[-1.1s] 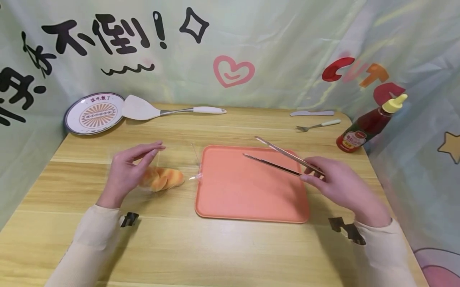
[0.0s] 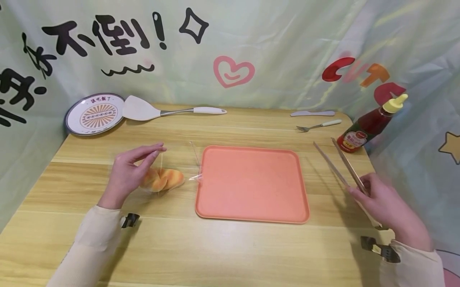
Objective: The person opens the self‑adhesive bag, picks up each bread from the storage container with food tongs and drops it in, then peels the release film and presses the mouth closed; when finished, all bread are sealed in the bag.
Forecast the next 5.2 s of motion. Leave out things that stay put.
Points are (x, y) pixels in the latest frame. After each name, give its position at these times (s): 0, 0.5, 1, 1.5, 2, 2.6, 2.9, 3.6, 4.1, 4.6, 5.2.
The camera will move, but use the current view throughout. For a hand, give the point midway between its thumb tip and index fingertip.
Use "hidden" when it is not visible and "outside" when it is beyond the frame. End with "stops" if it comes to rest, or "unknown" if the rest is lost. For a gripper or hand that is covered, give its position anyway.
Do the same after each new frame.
metal food tongs: (352, 182) (355, 190) (356, 193) (356, 197) (355, 200) stops
right hand: (358, 187) (365, 196) (366, 196) (365, 201) (369, 196) (346, 167) (313, 161) (225, 183) (190, 193) (177, 194) (174, 191)

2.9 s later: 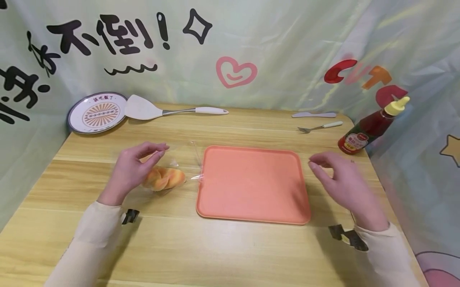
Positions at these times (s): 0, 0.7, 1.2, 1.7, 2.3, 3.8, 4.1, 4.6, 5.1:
clear self-adhesive bag with bread: (165, 175) (164, 174) (165, 174) (166, 174) (167, 174) (197, 158) (213, 155) (232, 155) (237, 157)
left hand: (166, 152) (165, 152) (167, 153) (169, 152) (169, 151) (167, 138) (181, 142) (197, 129) (212, 132)
right hand: (315, 162) (227, 183) (191, 193) (178, 193) (176, 190) (218, 143) (232, 137) (249, 137) (257, 140)

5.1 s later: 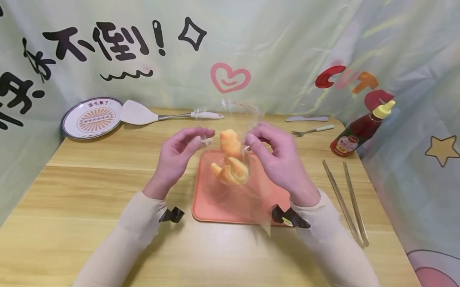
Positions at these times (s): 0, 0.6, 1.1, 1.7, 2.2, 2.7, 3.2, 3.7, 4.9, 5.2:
clear self-adhesive bag with bread: (231, 159) (235, 151) (236, 151) (242, 151) (243, 153) (245, 157) (242, 156) (231, 154) (229, 167) (229, 168)
left hand: (207, 135) (195, 131) (187, 123) (199, 127) (201, 127) (203, 127) (213, 120) (216, 114) (223, 122) (223, 124)
right hand: (251, 142) (272, 140) (293, 128) (298, 127) (305, 131) (308, 131) (303, 129) (311, 117) (223, 118) (226, 117)

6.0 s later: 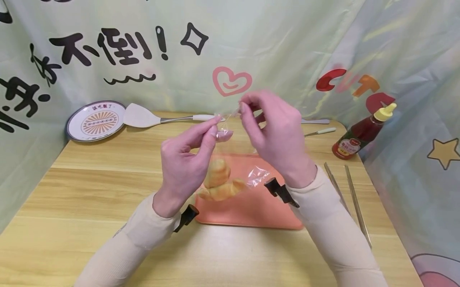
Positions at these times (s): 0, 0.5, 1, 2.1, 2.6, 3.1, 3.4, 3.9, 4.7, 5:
clear self-adhesive bag with bread: (230, 167) (224, 159) (221, 157) (219, 155) (218, 156) (211, 158) stops
thin release film strip: (237, 113) (251, 104) (275, 95) (324, 93) (328, 97) (349, 107) (352, 134) (342, 161) (332, 181) (326, 178)
left hand: (224, 123) (210, 123) (198, 118) (187, 114) (185, 114) (186, 115) (182, 114) stops
right hand: (247, 104) (274, 91) (305, 85) (378, 76) (389, 82) (385, 88) (376, 92) (355, 118) (343, 157) (337, 175)

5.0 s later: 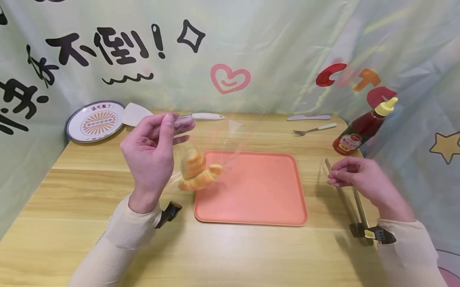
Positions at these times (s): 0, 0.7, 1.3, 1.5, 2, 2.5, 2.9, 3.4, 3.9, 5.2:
clear self-adhesive bag with bread: (205, 158) (206, 158) (208, 158) (206, 158) (204, 157) (207, 158) (214, 164) (220, 165) (228, 167) (248, 170)
thin release film strip: (323, 177) (317, 178) (317, 179) (317, 180) (316, 188) stops
right hand: (338, 173) (322, 182) (321, 194) (321, 195) (322, 187) (318, 149) (284, 143) (273, 146) (286, 142) (310, 130)

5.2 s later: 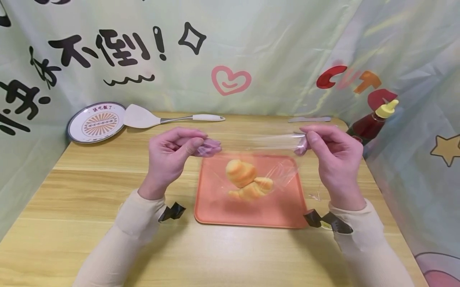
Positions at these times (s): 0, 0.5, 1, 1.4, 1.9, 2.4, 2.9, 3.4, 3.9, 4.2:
clear self-adhesive bag with bread: (248, 171) (247, 175) (246, 175) (246, 174) (246, 174) (246, 171) (245, 169) (239, 173) (234, 180) (232, 186)
left hand: (207, 139) (206, 138) (200, 148) (199, 142) (206, 138) (206, 142) (208, 139) (219, 136) (232, 148) (237, 153)
right hand: (311, 132) (310, 136) (310, 141) (313, 141) (310, 138) (314, 142) (314, 141) (306, 142) (263, 151) (247, 153)

